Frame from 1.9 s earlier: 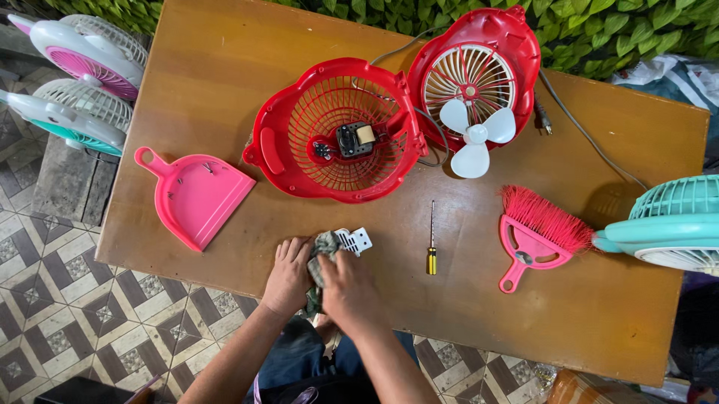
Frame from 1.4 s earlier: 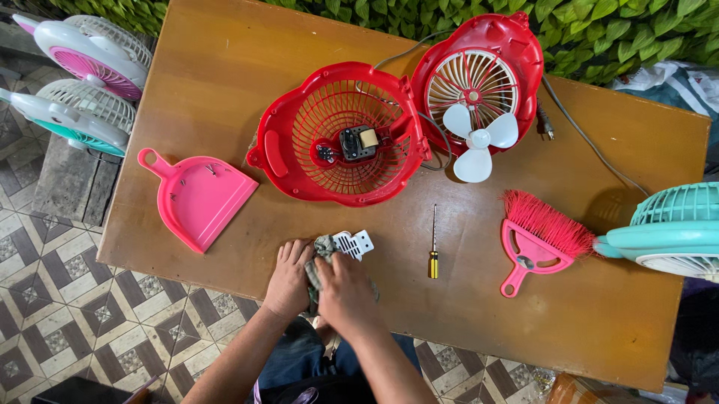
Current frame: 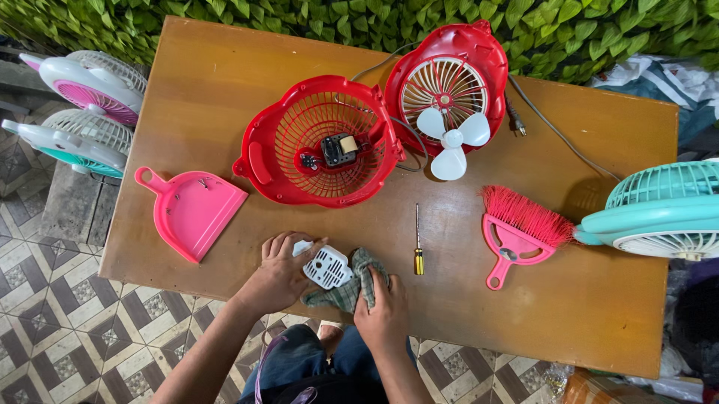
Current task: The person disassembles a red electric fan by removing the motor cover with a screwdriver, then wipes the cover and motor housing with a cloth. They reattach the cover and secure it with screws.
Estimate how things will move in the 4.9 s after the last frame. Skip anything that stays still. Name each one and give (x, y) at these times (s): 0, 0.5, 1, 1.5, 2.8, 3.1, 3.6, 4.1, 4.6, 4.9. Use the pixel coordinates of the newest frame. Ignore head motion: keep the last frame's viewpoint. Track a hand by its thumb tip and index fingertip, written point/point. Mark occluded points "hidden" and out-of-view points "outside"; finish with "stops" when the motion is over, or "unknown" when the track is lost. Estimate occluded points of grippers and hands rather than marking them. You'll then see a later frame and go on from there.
white slotted motor cover: (322, 265) (308, 264) (301, 254) (289, 260) (293, 258) (293, 260) (294, 261) (293, 258) (297, 261) (306, 255)
grey-green checked cloth: (351, 284) (317, 315) (286, 271) (312, 259) (316, 268) (314, 259) (313, 270) (321, 258) (326, 294) (326, 296)
left hand: (307, 282)/(323, 241) (315, 288)/(290, 242) (286, 284)/(283, 243) (301, 282)/(274, 239) (299, 280)/(276, 241) (295, 281)/(278, 241) (296, 283)/(276, 241) (296, 282)/(276, 241) (279, 262)/(282, 258) (276, 242)/(273, 261)
right hand: (364, 291)/(371, 265) (320, 327)/(320, 298) (295, 291)/(288, 267) (322, 274)/(315, 243) (333, 278)/(319, 248) (331, 267)/(322, 237) (332, 276)/(327, 244) (335, 269)/(332, 239) (344, 306)/(339, 272) (341, 304)/(339, 271)

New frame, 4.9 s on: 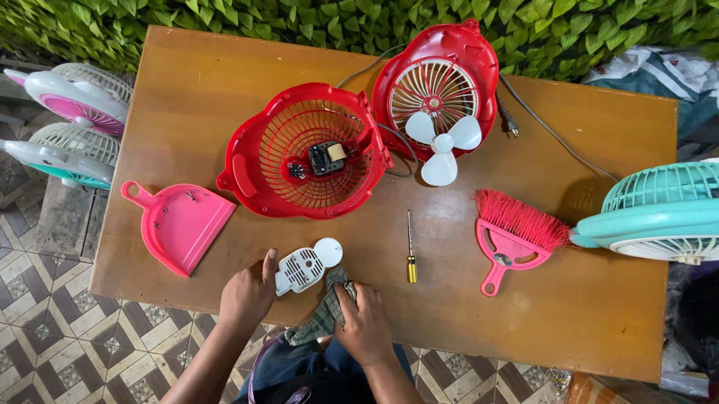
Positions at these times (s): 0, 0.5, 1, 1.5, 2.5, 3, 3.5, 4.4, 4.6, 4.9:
grey-green checked cloth: (326, 309) (323, 308) (318, 265) (316, 272) (324, 269) (299, 281) (311, 277) (290, 287) (285, 285) (290, 273)
left hand: (274, 255)/(271, 274) (299, 291)/(286, 247) (291, 291)/(284, 247) (291, 296)/(283, 250) (290, 293)/(281, 249) (287, 293)/(279, 247) (286, 293)/(278, 247) (275, 284)/(280, 244) (277, 283)/(280, 246) (279, 289)/(276, 248)
right hand: (341, 317)/(338, 283) (340, 315)/(336, 282) (326, 277)/(323, 242) (330, 277)/(328, 247) (337, 284)/(341, 255) (311, 298)/(307, 268) (298, 273)/(303, 264) (284, 297)/(280, 288) (282, 299)/(276, 286) (288, 283)/(286, 261)

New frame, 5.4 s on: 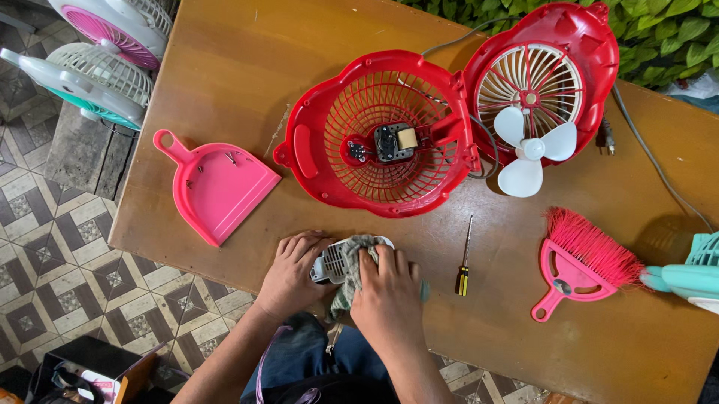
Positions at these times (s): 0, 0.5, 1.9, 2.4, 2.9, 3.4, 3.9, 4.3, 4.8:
white slotted motor cover: (340, 259) (342, 260) (344, 258) (413, 306) (516, 228) (500, 226) stops
grey-green checked cloth: (357, 269) (355, 274) (406, 340) (433, 349) (504, 281) (532, 302) (312, 183) (330, 230) (319, 199)
red fan housing with motor: (380, 135) (380, 135) (380, 135) (380, 135) (401, 130) (374, 187) (363, 191) (359, 195) (362, 189)
left hand: (334, 284)/(331, 239) (336, 287)/(335, 239) (339, 283)/(329, 238) (402, 336)/(405, 280) (362, 190)/(380, 204) (317, 228)/(333, 239) (290, 225)/(297, 224) (286, 221)/(293, 223) (287, 216)/(295, 219)
right hand: (362, 285)/(363, 258) (357, 284)/(361, 265) (423, 333)/(429, 324) (451, 308)/(449, 307) (550, 254)/(539, 250) (550, 261)/(557, 260) (315, 194)/(319, 160) (352, 255)/(341, 247) (345, 215)/(334, 186)

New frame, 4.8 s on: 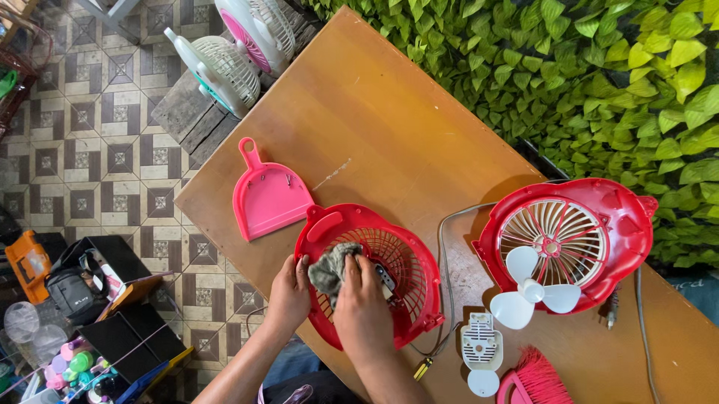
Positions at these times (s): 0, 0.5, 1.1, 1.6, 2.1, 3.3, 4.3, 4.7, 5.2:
grey-green checked cloth: (331, 268) (342, 285) (387, 253) (418, 273) (428, 301) (336, 286) (334, 293) (344, 316) (354, 332)
red fan housing with motor: (368, 278) (372, 282) (369, 279) (370, 283) (374, 287) (381, 290) (384, 291) (378, 295) (371, 297)
left hand: (304, 261)/(310, 262) (315, 252)/(308, 260) (324, 265)/(313, 256) (324, 268)/(311, 259) (327, 269)/(313, 258) (316, 262)/(329, 257) (314, 257)/(328, 258) (299, 290)/(323, 289) (312, 285)/(316, 282)
right hand: (346, 291)/(348, 263) (355, 314)/(350, 292) (383, 288)/(398, 276) (386, 271)/(393, 247) (393, 316)/(398, 308) (325, 320)/(331, 291) (322, 330)/(328, 319) (338, 351)/(342, 322) (336, 373)/(344, 366)

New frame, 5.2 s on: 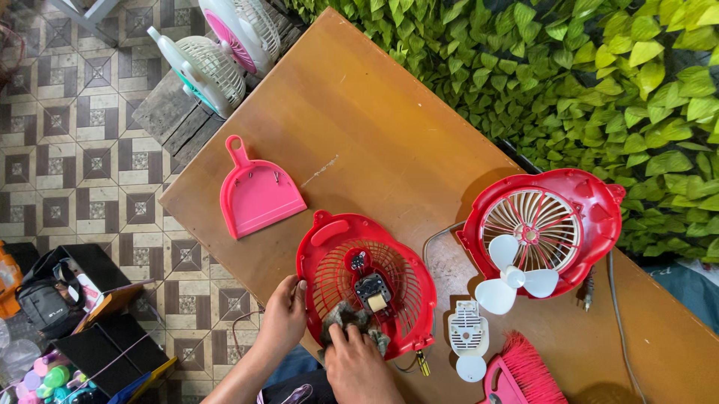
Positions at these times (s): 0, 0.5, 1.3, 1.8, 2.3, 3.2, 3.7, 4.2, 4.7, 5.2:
grey-green checked cloth: (349, 324) (436, 339) (406, 241) (395, 250) (357, 259) (420, 275) (413, 309) (354, 314) (336, 297) (400, 373)
red fan housing with motor: (365, 287) (379, 283) (376, 287) (377, 284) (378, 282) (371, 287) (377, 288) (382, 285) (382, 284) (366, 268)
left hand: (306, 280)/(309, 277) (333, 298)/(318, 274) (335, 308)/(335, 301) (334, 310)/(335, 300) (336, 307)/(337, 300) (332, 309)/(335, 302) (332, 309)/(333, 298) (329, 309)/(330, 290) (318, 305)/(329, 287) (312, 295)/(318, 279)
right hand: (332, 365)/(341, 358) (436, 376)/(437, 342) (388, 253)/(388, 229) (365, 247)/(375, 229) (342, 281)/(343, 253) (429, 296)/(440, 278) (416, 335)/(428, 333) (365, 332)/(375, 311) (333, 317)/(342, 301) (415, 400)/(426, 367)

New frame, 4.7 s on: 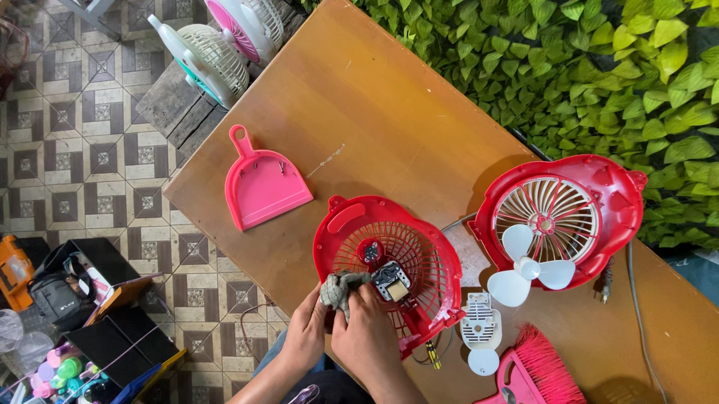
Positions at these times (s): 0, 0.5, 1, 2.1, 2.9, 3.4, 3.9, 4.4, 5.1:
grey-green checked cloth: (340, 290) (406, 366) (477, 382) (477, 383) (477, 383) (472, 378) (490, 402) outside outside
red fan housing with motor: (386, 276) (370, 260) (365, 264) (369, 267) (365, 258) (362, 256) (359, 261) (358, 258) (350, 253)
yellow-handled screwdriver: (431, 351) (431, 351) (431, 351) (431, 351) (431, 351) (431, 351) (431, 351) (426, 349) (447, 369)
left hand: (323, 298)/(333, 280) (316, 289)/(322, 272) (314, 287)/(324, 280) (317, 295)/(329, 286) (314, 290)/(324, 277) (312, 279)/(322, 270) (320, 300)/(328, 288) (292, 267)/(307, 255) (309, 276)/(318, 258)
right hand: (337, 309)/(346, 293) (422, 392)/(433, 359) (469, 400)/(491, 396) outside outside (450, 391)/(470, 383) outside (426, 372)/(444, 363) (447, 382)/(457, 382)

